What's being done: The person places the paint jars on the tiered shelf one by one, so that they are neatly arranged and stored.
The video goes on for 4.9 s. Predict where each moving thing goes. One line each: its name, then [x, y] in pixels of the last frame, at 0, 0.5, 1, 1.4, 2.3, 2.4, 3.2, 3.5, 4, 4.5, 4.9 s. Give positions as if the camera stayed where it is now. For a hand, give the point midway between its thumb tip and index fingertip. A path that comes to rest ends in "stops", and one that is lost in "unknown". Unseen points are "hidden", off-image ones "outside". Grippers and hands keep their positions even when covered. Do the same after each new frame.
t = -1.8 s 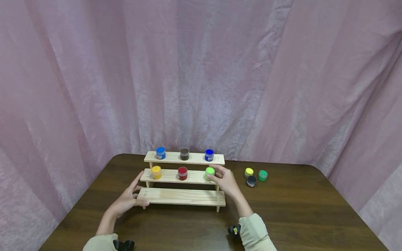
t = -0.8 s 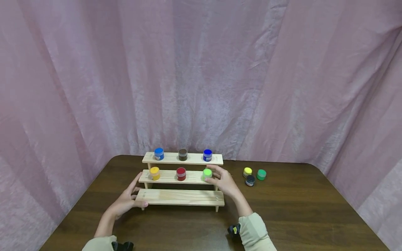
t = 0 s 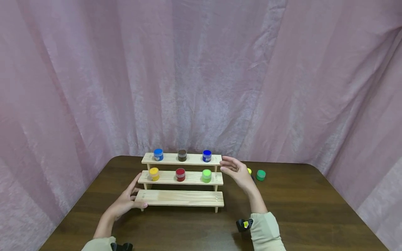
black paint jar: [249, 181] [249, 181] [249, 181] [249, 181] [249, 181] [249, 182] [250, 180] [250, 180] [250, 176] [249, 172] [248, 165]
right hand: [220, 162] [239, 156] [251, 159] [254, 166] [248, 175] [248, 176] [248, 178] [249, 176] [248, 172] [247, 167] [246, 161]

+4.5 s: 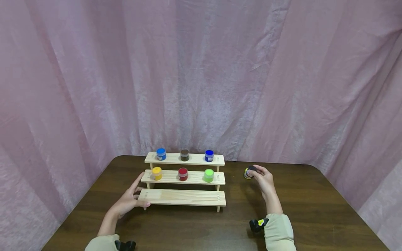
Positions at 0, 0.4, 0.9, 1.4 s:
black paint jar: [251, 172] [250, 165] [236, 160] [205, 161]
right hand: [249, 167] [248, 161] [234, 157] [202, 159]

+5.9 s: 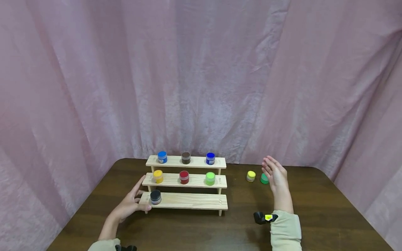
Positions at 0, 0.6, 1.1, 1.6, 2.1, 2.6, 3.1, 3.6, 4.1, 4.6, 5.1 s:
dark green paint jar: [264, 179] [264, 179] [264, 179] [264, 178] [264, 179] [264, 179] [266, 175] [268, 166] [266, 158] [248, 156] [220, 160]
right hand: [264, 157] [268, 166] [267, 172] [263, 176] [263, 176] [264, 176] [265, 171] [267, 163] [263, 155] [244, 153] [216, 158]

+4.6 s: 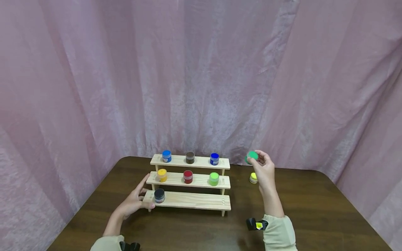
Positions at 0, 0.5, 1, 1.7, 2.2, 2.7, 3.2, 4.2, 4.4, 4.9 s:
dark green paint jar: [252, 157] [224, 161] [194, 177] [186, 195] stops
right hand: [249, 154] [221, 158] [190, 174] [182, 193] [183, 195] [185, 192] [187, 186] [226, 156] [238, 151] [260, 148]

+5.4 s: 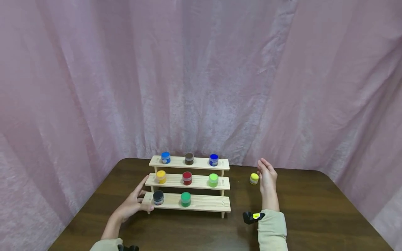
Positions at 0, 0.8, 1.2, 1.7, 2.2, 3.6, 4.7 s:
lemon yellow paint jar: [254, 178] [254, 178] [254, 179] [254, 179] [253, 179] [261, 170] [265, 160]
right hand: [257, 160] [255, 174] [254, 176] [253, 176] [253, 177] [260, 166] [263, 156]

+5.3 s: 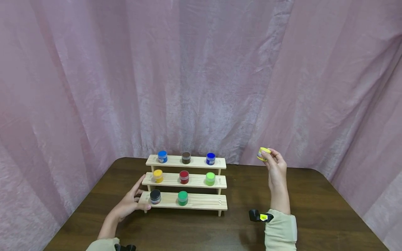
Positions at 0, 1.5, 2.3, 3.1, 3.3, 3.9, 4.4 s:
lemon yellow paint jar: [263, 154] [234, 160] [227, 165] [218, 174] [215, 179] [210, 187] [210, 191]
right hand: [262, 149] [232, 156] [225, 163] [216, 173] [213, 176] [209, 184] [208, 189]

